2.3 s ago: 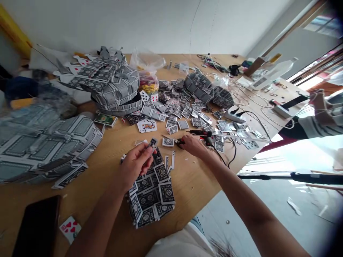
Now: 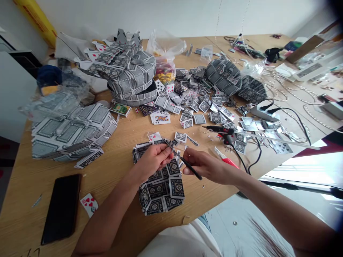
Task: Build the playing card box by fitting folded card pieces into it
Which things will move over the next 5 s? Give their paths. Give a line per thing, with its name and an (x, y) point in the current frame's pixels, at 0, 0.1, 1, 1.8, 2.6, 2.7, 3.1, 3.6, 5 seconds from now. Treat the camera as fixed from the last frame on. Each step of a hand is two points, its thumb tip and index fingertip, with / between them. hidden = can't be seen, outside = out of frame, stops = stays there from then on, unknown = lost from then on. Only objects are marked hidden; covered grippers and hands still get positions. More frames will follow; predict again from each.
black-handled scissors: (185, 162) (185, 162) (197, 142) (185, 134) (183, 139) (186, 140) (187, 141) (182, 145) hidden
folded playing card strip: (171, 144) (171, 144) (159, 131) (168, 143) (153, 140) (152, 138) (154, 141) (156, 141) (145, 143)
left hand: (178, 148)/(171, 158) (178, 148)/(171, 159) (161, 132)/(161, 145) (170, 141)/(164, 153) (164, 139)/(162, 136) (164, 140)/(161, 135) (161, 142)/(159, 134) (161, 138)/(159, 134) (151, 144)/(157, 143)
right hand: (181, 170)/(190, 166) (181, 170)/(191, 165) (183, 150)/(193, 144) (168, 147)/(180, 136) (181, 145)/(187, 135) (192, 146)/(193, 134) (194, 142)/(195, 137) (192, 145)/(194, 143) (171, 130)/(163, 129)

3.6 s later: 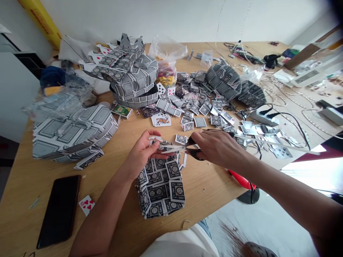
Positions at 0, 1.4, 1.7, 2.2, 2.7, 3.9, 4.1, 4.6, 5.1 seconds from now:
black-handled scissors: (183, 148) hidden (184, 140) stops
folded playing card strip: (158, 143) (146, 145) (146, 143) (143, 149) (145, 148) (151, 148) (152, 149) (151, 148) (149, 147)
left hand: (163, 141)/(160, 137) (153, 146)/(158, 145) (145, 150)/(149, 137) (138, 158)/(142, 143) (142, 153)/(147, 143) (145, 148)/(147, 150) (145, 147)/(147, 150) (146, 149)/(147, 151) (146, 147)/(148, 148)
right hand: (193, 148)/(195, 146) (172, 132)/(164, 131) (156, 144)/(152, 140) (155, 146)/(151, 142) (160, 146)/(151, 144) (158, 144)/(157, 147) (159, 144)/(157, 147) (156, 146)/(155, 148) (154, 146)/(150, 149)

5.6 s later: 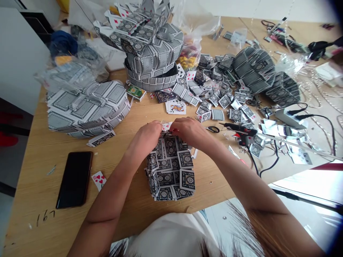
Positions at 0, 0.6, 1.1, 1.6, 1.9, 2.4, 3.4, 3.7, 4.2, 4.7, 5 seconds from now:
black-handled scissors: (209, 129) (209, 129) (209, 129) (209, 129) (209, 129) (209, 129) (207, 131) (205, 129) (218, 125) (195, 162) (193, 158)
folded playing card strip: (166, 133) (167, 132) (166, 132) (168, 131) (171, 123) (181, 121) (177, 121) (164, 118) (171, 124) (180, 126) (185, 131)
left hand: (157, 132)/(160, 135) (161, 132)/(163, 135) (160, 132)/(162, 135) (164, 133)/(168, 131) (171, 126)/(172, 124) (178, 125)/(179, 120) (183, 128)/(177, 126) (171, 123)/(168, 122) (175, 127)/(178, 119) (185, 130)/(186, 115) (186, 134)/(188, 119)
right hand: (173, 130)/(171, 132) (172, 131)/(173, 134) (172, 130)/(170, 133) (172, 130)/(170, 132) (188, 113)/(184, 116) (177, 130)/(177, 127) (208, 136)/(205, 131) (211, 134)/(209, 126) (215, 133)/(214, 123) (187, 175)/(184, 161) (187, 171)/(181, 159)

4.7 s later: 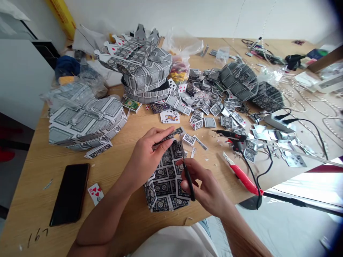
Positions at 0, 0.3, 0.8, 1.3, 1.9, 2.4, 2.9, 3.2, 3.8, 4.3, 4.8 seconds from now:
black-handled scissors: (186, 170) (183, 165) (183, 165) (183, 166) (181, 166) (182, 164) (182, 163) (181, 163) (180, 165) (181, 164) (199, 162)
folded playing card strip: (169, 136) (174, 141) (170, 146) (171, 149) (170, 148) (168, 147) (167, 148) (167, 149) (167, 149) (169, 149) (161, 135)
left hand: (173, 140)/(175, 126) (175, 143)/(177, 130) (171, 149)/(166, 122) (172, 152)/(168, 124) (171, 151)/(168, 124) (170, 153)/(171, 132) (171, 152)/(171, 134) (171, 152)/(169, 133) (170, 153)/(162, 145) (177, 158)/(170, 145) (163, 138)/(163, 141)
right hand: (179, 182)/(177, 169) (178, 179)/(173, 168) (179, 180)/(173, 169) (180, 181)/(173, 170) (177, 180)/(171, 168) (178, 177)/(173, 169) (182, 177)/(174, 171) (182, 179)/(174, 171) (178, 181)/(171, 171) (177, 179)/(171, 166) (202, 174)/(197, 156)

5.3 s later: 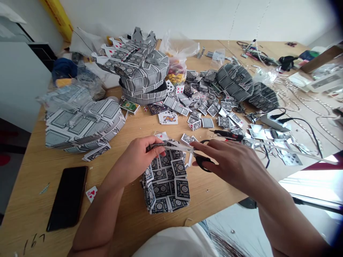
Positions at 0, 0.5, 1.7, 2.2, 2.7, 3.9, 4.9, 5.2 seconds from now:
black-handled scissors: (193, 151) (195, 151) (189, 151) (186, 146) (185, 145) (185, 144) (186, 147) (188, 146)
left hand: (165, 148)/(165, 148) (164, 148)/(160, 148) (167, 144)/(167, 148) (167, 140)/(169, 142) (165, 136)/(166, 138) (166, 137)/(167, 138) (169, 141)/(171, 142) (168, 142)/(170, 143)
right hand: (199, 158)/(191, 144) (203, 155)/(189, 144) (193, 156)/(180, 144) (188, 153)/(180, 136) (187, 151)/(180, 135) (193, 148)/(184, 139) (194, 153)/(184, 141) (197, 152)/(183, 140)

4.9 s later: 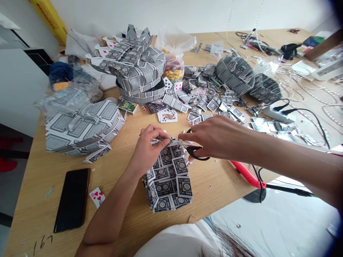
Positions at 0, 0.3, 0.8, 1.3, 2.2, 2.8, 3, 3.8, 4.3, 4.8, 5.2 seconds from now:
black-handled scissors: (186, 145) (188, 144) (198, 140) stops
folded playing card strip: (162, 140) (163, 141) (157, 135) (160, 140) (152, 138) (152, 139) (152, 142) (154, 143) (157, 142) (158, 143) (159, 144)
left hand: (168, 139)/(170, 140) (167, 140)/(170, 142) (166, 134)/(163, 133) (167, 141)/(167, 139) (159, 141)/(160, 140) (143, 141)/(146, 131) (141, 145)/(146, 140) (148, 144)/(154, 142) (152, 145)/(157, 144) stops
right hand: (194, 150)/(183, 139) (198, 149)/(183, 137) (201, 142)/(199, 136) (169, 145)/(167, 143) (184, 128)/(181, 125) (164, 140)/(159, 135) (164, 141)/(158, 137) (163, 141)/(159, 141) (169, 143)/(157, 141) (166, 140)/(162, 142) (168, 140)/(163, 145)

